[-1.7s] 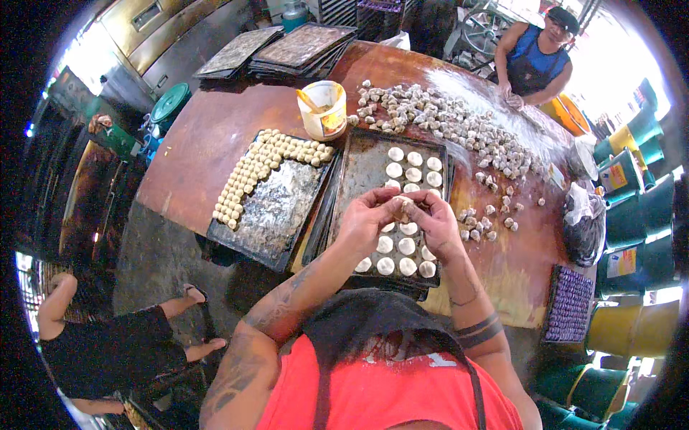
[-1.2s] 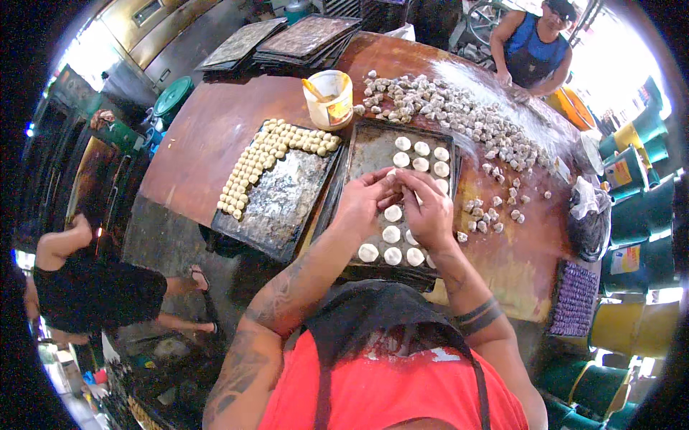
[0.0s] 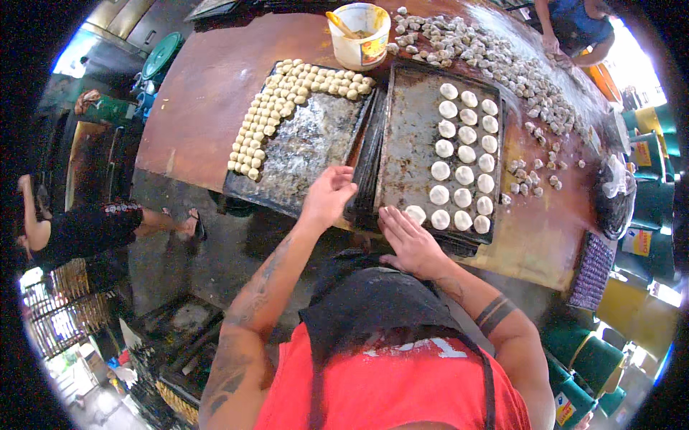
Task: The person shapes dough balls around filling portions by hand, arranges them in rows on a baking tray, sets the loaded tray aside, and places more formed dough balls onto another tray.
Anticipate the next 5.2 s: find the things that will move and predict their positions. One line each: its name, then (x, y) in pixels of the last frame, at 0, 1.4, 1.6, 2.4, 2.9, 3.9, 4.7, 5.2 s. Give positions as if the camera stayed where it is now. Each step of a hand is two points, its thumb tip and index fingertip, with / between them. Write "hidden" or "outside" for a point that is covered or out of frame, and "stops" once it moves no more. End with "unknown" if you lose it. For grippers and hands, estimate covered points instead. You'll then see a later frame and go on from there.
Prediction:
white dough ball: hidden (455, 161) (464, 153) (443, 152) (437, 167) (425, 194) stops
white dough ball: hidden hidden hidden hidden hidden (422, 167) (466, 147) (456, 174)
left hand: (354, 186)/(349, 170) (446, 166)/(448, 156) (452, 161)/(452, 163) (451, 162)/(443, 150) (366, 161)/(352, 142) (419, 173)/(420, 163) (461, 167)/(454, 147) (454, 168)/(460, 162)
right hand: (386, 253)/(380, 228) (455, 171)/(454, 159) (466, 163)/(467, 148) (440, 178)/(450, 151) (417, 208)/(422, 179) (425, 178)/(430, 165) (474, 160)/(472, 140) (434, 180)/(445, 165)

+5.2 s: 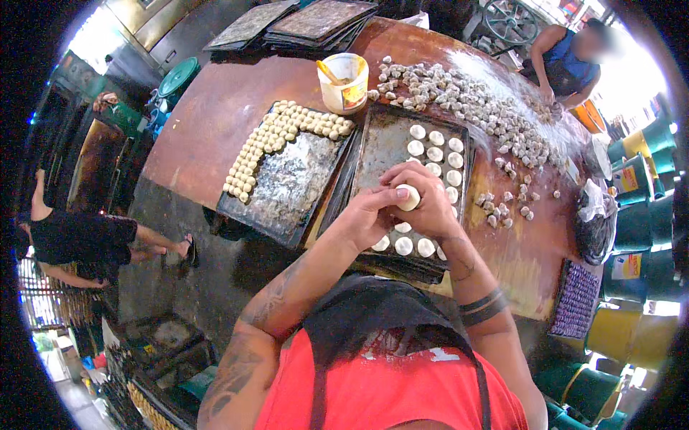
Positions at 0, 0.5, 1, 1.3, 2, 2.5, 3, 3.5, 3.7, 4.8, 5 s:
white dough ball: (407, 197) (364, 218) (357, 218) stops
white dough ball: hidden hidden hidden hidden (379, 183) (432, 175) (410, 172) (388, 173) (390, 195) stops
white dough ball: hidden hidden hidden hidden hidden hidden hidden hidden hidden (322, 155) (385, 181)
left hand: (403, 190)/(412, 187) (348, 214)/(338, 191) (310, 210)/(310, 206) (272, 162)/(269, 158) (379, 190)/(376, 182) (416, 177)/(418, 169) (404, 172)/(404, 167) (385, 180)/(388, 172) (377, 206)/(374, 182) (322, 159)/(320, 155) (381, 180)/(378, 174)
right hand: (387, 202)/(396, 188) (370, 218)/(373, 208) (451, 186)/(446, 172) (490, 212)/(492, 205) (388, 196)/(391, 186) (415, 189)/(414, 180) (414, 187)/(417, 165) (384, 195)/(394, 176) (394, 194)/(396, 187) (480, 211)/(477, 212) (403, 188)/(406, 177)

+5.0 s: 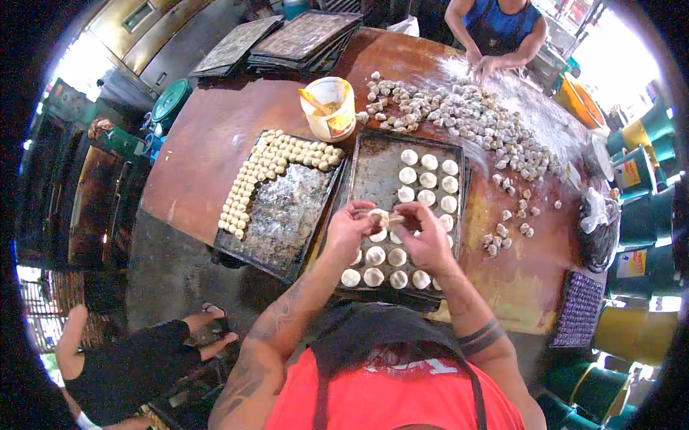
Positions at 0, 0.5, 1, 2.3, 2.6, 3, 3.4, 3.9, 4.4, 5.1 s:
white dough ball: (379, 217) (417, 213) (409, 203) (358, 228) stops
white dough ball: hidden hidden hidden hidden (333, 201) (409, 221) (434, 217) (421, 221) (391, 211) (390, 209)
floury brown filling portion: (395, 219) (411, 219) hidden hidden hidden hidden hidden hidden hidden hidden
floury brown filling portion: hidden hidden hidden hidden (484, 236) (409, 230) hidden hidden hidden hidden
left hand: (375, 215)/(372, 208) (411, 217)/(413, 205) (402, 204)/(400, 197) (266, 174)/(268, 170) (331, 203)/(329, 193) (408, 223)/(409, 215) (426, 217)/(428, 211) (426, 229)/(426, 213) (387, 223)/(385, 205) (351, 226)/(340, 206)
right hand: (397, 225)/(400, 213) (421, 217)/(418, 210) (417, 223)/(418, 208) (460, 217)/(464, 206) (479, 234)/(486, 230) (413, 233)/(415, 220) (433, 217)/(432, 208) (409, 238)/(418, 213) (394, 213)/(398, 207) (448, 218)/(456, 208)

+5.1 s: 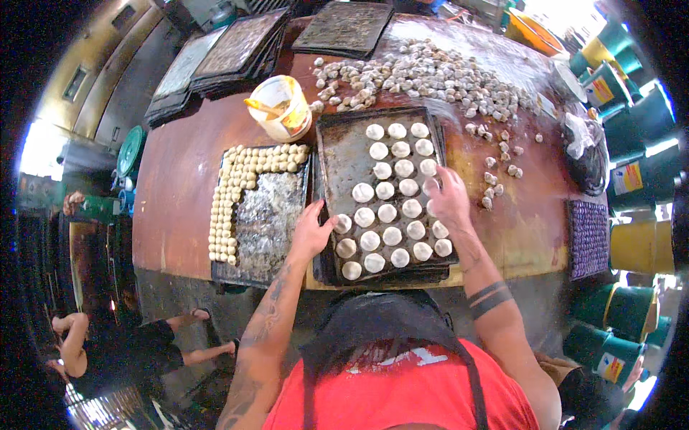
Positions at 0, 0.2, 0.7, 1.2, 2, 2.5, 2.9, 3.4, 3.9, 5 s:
white dough ball: hidden hidden hidden hidden hidden hidden (286, 192) (384, 193) (416, 172) (370, 167)
left hand: (335, 218)/(319, 202) (342, 213)/(320, 196) (346, 210)/(324, 193) (331, 214)/(317, 213) (343, 216)/(318, 215) (238, 199)/(240, 192) (293, 193)/(291, 186) (383, 200)/(383, 187) (395, 179)/(394, 170) (355, 195)/(340, 168)
right hand: (429, 181)/(435, 169) (440, 224)/(455, 212) (451, 219)/(460, 218) (455, 228)/(456, 222) (483, 199)/(484, 191) (489, 228)/(473, 249) (436, 238)/(439, 226) (393, 207)/(387, 194) (413, 175)/(410, 164) (378, 168)/(378, 160)

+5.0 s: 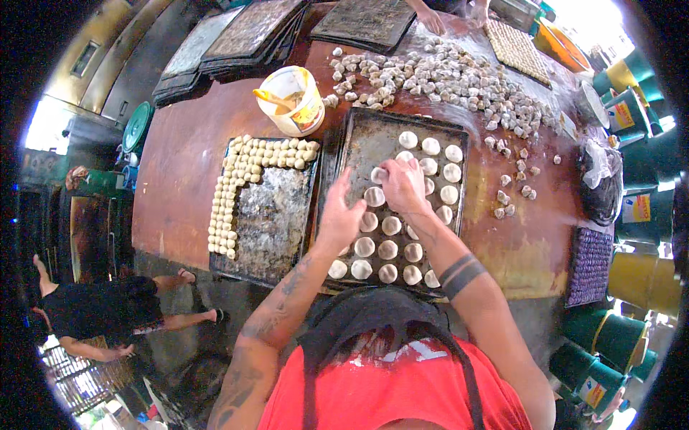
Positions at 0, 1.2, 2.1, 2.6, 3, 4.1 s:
white dough ball: hidden (322, 200) (422, 193) (395, 183) (385, 190) (376, 160)
left hand: (361, 202)/(347, 172) (320, 202)/(319, 192) (409, 197)/(411, 185) (391, 185)/(389, 175) (389, 196)/(391, 188) (254, 175)/(251, 169)
right hand: (387, 175)/(388, 166) (472, 194)/(474, 185) (418, 197)/(414, 185) (402, 202)/(403, 170) (384, 204)/(393, 185) (499, 225)/(502, 215)

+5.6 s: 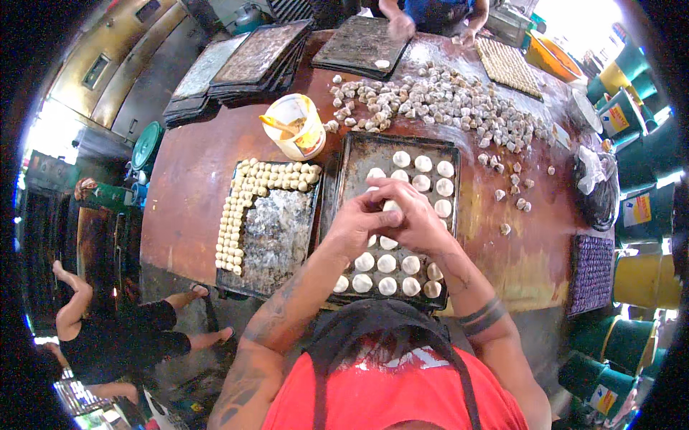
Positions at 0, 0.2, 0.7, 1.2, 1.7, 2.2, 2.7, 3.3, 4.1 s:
white dough ball: (392, 209) (405, 206) (383, 158) (378, 169) stops
white dough ball: hidden hidden hidden hidden (371, 210) (393, 212) (374, 205) (364, 233) (352, 218)
floury brown filling portion: hidden hidden hidden hidden (385, 213) (394, 224) hidden hidden hidden
left hand: (396, 213)/(396, 194) (394, 212)/(401, 203) (370, 209)/(357, 178) (259, 198)/(255, 192) (369, 212)/(367, 203) (381, 216)/(382, 205) (370, 213)/(372, 202) (355, 241)/(351, 228) (250, 202)/(250, 197)
right hand: (375, 227)/(376, 199) (383, 217)/(388, 198) (390, 157)/(389, 150) (480, 177)/(482, 168) (386, 218)/(388, 204) (389, 226)/(387, 213) (382, 231)/(379, 213) (359, 236)/(366, 228) (499, 230)/(503, 216)

